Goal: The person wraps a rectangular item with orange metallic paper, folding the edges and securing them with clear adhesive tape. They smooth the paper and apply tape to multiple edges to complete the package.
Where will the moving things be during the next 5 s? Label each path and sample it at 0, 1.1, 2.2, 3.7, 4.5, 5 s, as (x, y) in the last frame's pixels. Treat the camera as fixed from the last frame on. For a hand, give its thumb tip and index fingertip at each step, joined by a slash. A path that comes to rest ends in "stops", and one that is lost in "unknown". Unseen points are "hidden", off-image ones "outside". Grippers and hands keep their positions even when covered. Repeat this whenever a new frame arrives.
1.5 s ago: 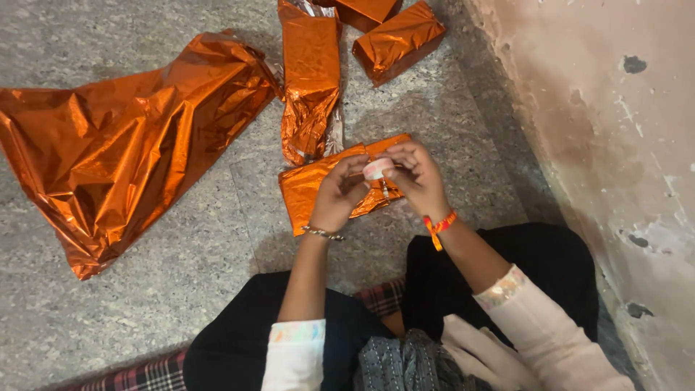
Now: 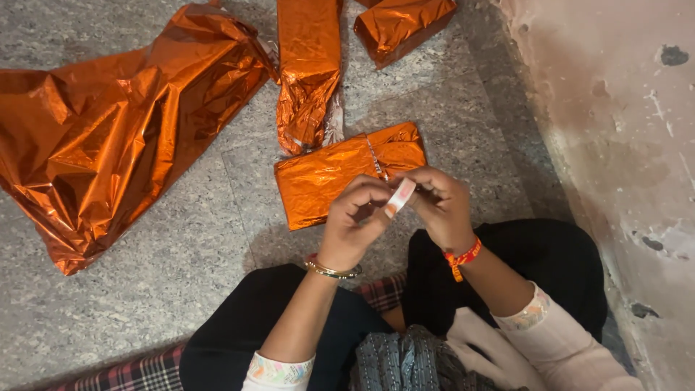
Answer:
small roll of clear tape: (400, 197) (392, 200) (388, 209) (380, 198) (393, 203) (397, 206)
left hand: (391, 212)/(394, 203) (385, 208)/(390, 201) (374, 219)/(385, 211) (382, 212)/(379, 178) (390, 216)/(397, 189) (399, 221)/(399, 187)
right hand: (405, 190)/(402, 177) (401, 190)/(396, 181) (400, 214)/(388, 191) (399, 210)/(391, 195) (398, 207)/(395, 195) (404, 213)/(404, 210)

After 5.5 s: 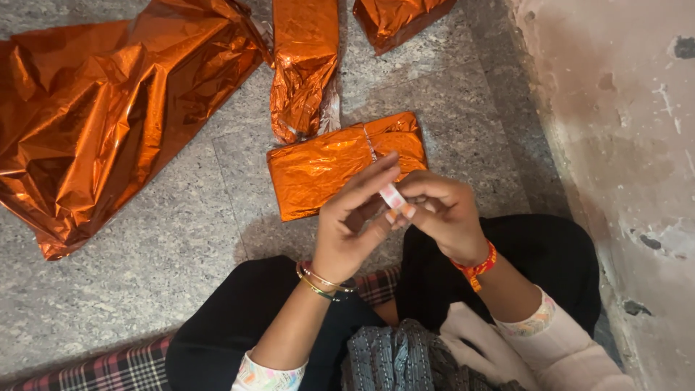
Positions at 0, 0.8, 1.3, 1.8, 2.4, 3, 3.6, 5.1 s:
small roll of clear tape: (393, 198) (390, 202) (390, 208) (414, 211) (406, 218) (409, 215) (403, 216) (402, 219)
left hand: (394, 218)/(396, 172) (394, 217)/(394, 180) (383, 207)/(391, 186) (388, 215)/(402, 201) (398, 230)/(401, 200) (395, 223)/(408, 199) (399, 230)/(405, 198) (390, 224)/(396, 197)
right hand: (404, 206)/(396, 200) (396, 216)/(396, 203) (403, 219)/(398, 201) (437, 209)/(415, 210) (432, 216)/(416, 215) (424, 214)/(405, 204) (422, 215)/(413, 215) (422, 222)/(412, 220)

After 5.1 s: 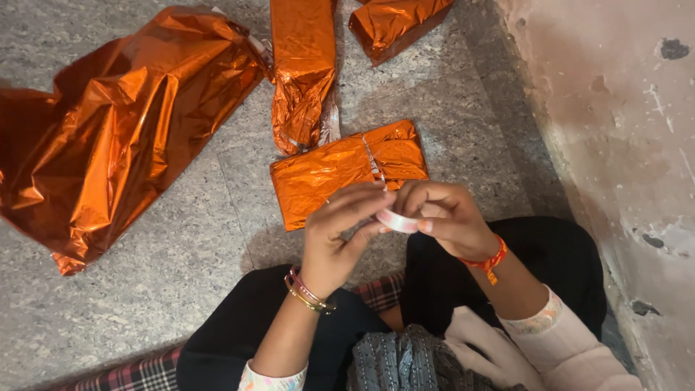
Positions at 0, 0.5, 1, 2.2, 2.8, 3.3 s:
small roll of clear tape: (397, 220) (410, 230) (414, 233) (414, 230) (419, 226) (417, 223)
left hand: (386, 226)/(390, 200) (390, 236)/(395, 218) (390, 237)/(395, 222) (392, 232)/(398, 220) (403, 249)/(402, 219) (396, 246)/(398, 223)
right hand: (417, 223)/(408, 222) (434, 229)/(423, 225) (430, 230)/(427, 224) (416, 242)/(419, 227) (450, 212)/(436, 228) (438, 210)/(414, 216)

